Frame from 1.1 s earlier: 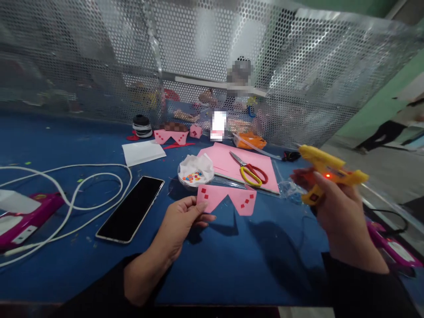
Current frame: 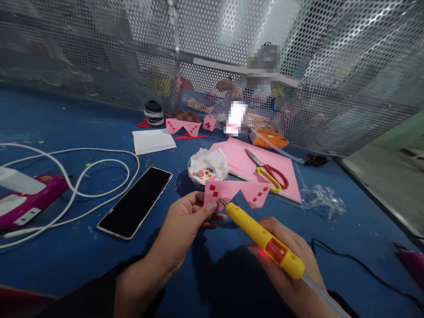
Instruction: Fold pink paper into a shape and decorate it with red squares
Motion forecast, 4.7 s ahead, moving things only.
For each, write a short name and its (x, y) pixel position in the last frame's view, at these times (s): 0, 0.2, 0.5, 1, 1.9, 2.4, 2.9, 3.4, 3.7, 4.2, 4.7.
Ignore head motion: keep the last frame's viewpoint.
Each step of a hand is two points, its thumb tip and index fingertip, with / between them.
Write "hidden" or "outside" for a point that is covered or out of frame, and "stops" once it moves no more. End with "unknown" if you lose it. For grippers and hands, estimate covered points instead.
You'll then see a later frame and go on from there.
pink paper glasses with red squares: (237, 190) (236, 191) (236, 190) (236, 189) (236, 190) (236, 189) (236, 190) (236, 189) (236, 189) (236, 191) (245, 201)
yellow hot glue gun: (266, 241) (266, 242) (266, 242) (267, 242) (268, 242) (267, 242) (268, 242) (269, 242) (275, 239) (315, 220) (339, 192)
left hand: (223, 202)/(219, 202) (223, 203)/(219, 202) (223, 201)/(220, 201) (224, 201)/(219, 202) (224, 201)/(221, 203) (224, 202)/(220, 203) (223, 201)/(220, 202) (223, 202)/(219, 202) (223, 202)/(219, 202) (223, 202)/(217, 202) (231, 211)/(225, 208)
right hand: (250, 244)/(254, 241) (250, 245)/(254, 243) (249, 243)/(256, 243) (250, 241)/(256, 243) (250, 240)/(258, 243) (250, 243)/(258, 243) (250, 242)/(258, 244) (252, 242)/(259, 245) (255, 238)/(263, 245) (300, 221)/(288, 223) (339, 198)/(343, 198)

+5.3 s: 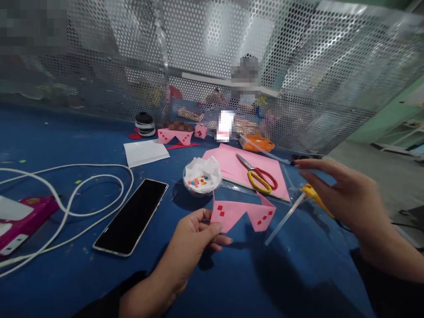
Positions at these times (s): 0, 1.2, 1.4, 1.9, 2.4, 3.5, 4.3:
left hand: (228, 222)/(224, 220) (228, 230)/(225, 231) (227, 229)/(225, 230) (226, 227)/(224, 228) (226, 226)/(225, 227) (223, 220)/(221, 220) (228, 217)/(217, 208)
right hand: (300, 173)/(297, 166) (198, 181)/(198, 184) (197, 181)/(197, 185) (200, 180)/(197, 184) (203, 179)/(203, 184) (208, 161)/(209, 167) (246, 204)/(247, 210)

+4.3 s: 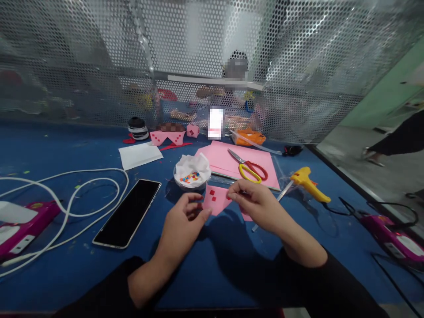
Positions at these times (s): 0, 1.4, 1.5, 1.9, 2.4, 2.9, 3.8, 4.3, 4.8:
pink paper glasses with red squares: (225, 199) (220, 195) (216, 193) (215, 192) (221, 193) (222, 193) (227, 195) (223, 199) (219, 200)
left hand: (214, 208)/(205, 201) (216, 204)/(219, 207) (214, 202)/(219, 206) (213, 205)/(217, 205) (216, 205)/(220, 207) (215, 207)/(221, 208) (215, 208)/(221, 211) (216, 206)/(208, 198) (219, 205)/(221, 211)
right hand: (229, 194)/(231, 200) (223, 203)/(218, 206) (220, 208)/(214, 210) (221, 213)/(209, 213) (222, 201)/(223, 204) (221, 202)/(222, 205) (233, 192)/(234, 198) (229, 195)/(230, 202) (225, 202)/(225, 207)

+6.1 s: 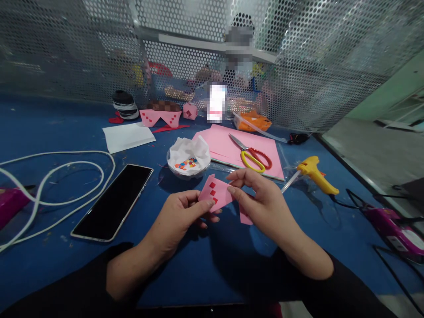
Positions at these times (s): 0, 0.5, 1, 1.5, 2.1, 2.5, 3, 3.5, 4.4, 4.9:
pink paper glasses with red squares: (223, 194) (220, 196) (221, 196) (223, 195) (220, 206) (226, 202) (214, 182) (156, 115) (153, 112) (164, 110)
left hand: (220, 200)/(219, 204) (219, 202)/(219, 205) (220, 201)/(219, 205) (215, 190)/(214, 206) (216, 193)/(216, 201) (194, 187)/(193, 196) (190, 168)/(194, 171) (151, 113)/(149, 110) (151, 109)/(148, 102) (167, 103)/(164, 95)
right hand: (232, 187)/(228, 182) (230, 190)/(226, 187) (232, 190)/(227, 187) (233, 187)/(229, 186) (232, 190)/(229, 187) (253, 182)/(249, 177) (261, 174)/(262, 154) (236, 184)/(235, 170) (226, 194)/(222, 182) (238, 179)/(237, 173)

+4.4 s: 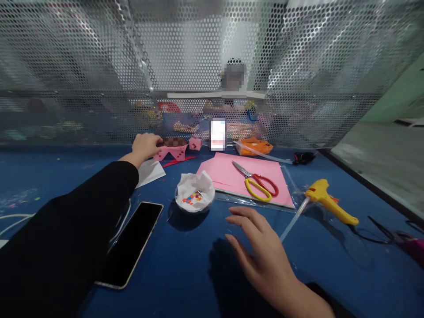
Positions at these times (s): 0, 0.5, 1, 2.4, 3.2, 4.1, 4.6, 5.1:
pink paper glasses with red squares: (166, 153) (172, 154) hidden (168, 168) stops
loose pink paper sheet: (216, 171) (216, 171) hidden (240, 214) (212, 276) (222, 259) stops
left hand: (164, 148)/(162, 142) (177, 144)/(174, 137) unknown
right hand: (233, 234)/(227, 221) (244, 216)/(242, 209) (241, 218)/(241, 214) (261, 210)/(253, 210) outside/(238, 315) (256, 302)/(251, 299) (257, 295)/(258, 303) (257, 294)/(261, 303)

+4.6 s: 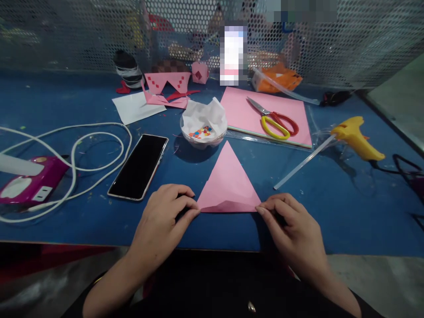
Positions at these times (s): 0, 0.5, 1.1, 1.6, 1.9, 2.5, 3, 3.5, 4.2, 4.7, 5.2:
loose pink paper sheet: (228, 184) (228, 184) (228, 183) (229, 182) (229, 181) (230, 181) (229, 183) (227, 187) (229, 182) (245, 175) (225, 155)
left hand: (197, 206)/(198, 211) (196, 205)/(196, 211) (193, 205)/(193, 205) (209, 221)/(225, 209) (228, 239)/(235, 210) (226, 242)/(226, 215) (210, 240)/(212, 211) (198, 224)/(201, 211) (214, 213)/(215, 207) (241, 172)/(230, 181) (243, 139)/(229, 144)
right hand: (261, 207)/(259, 213) (261, 206)/(262, 213) (258, 206)/(262, 211) (260, 205)/(263, 212) (263, 204)/(267, 213) (232, 243)/(225, 214) (250, 249)/(246, 213) (253, 217)/(241, 205) (239, 208)/(235, 206) (269, 178)/(258, 184) (268, 134)/(280, 156)

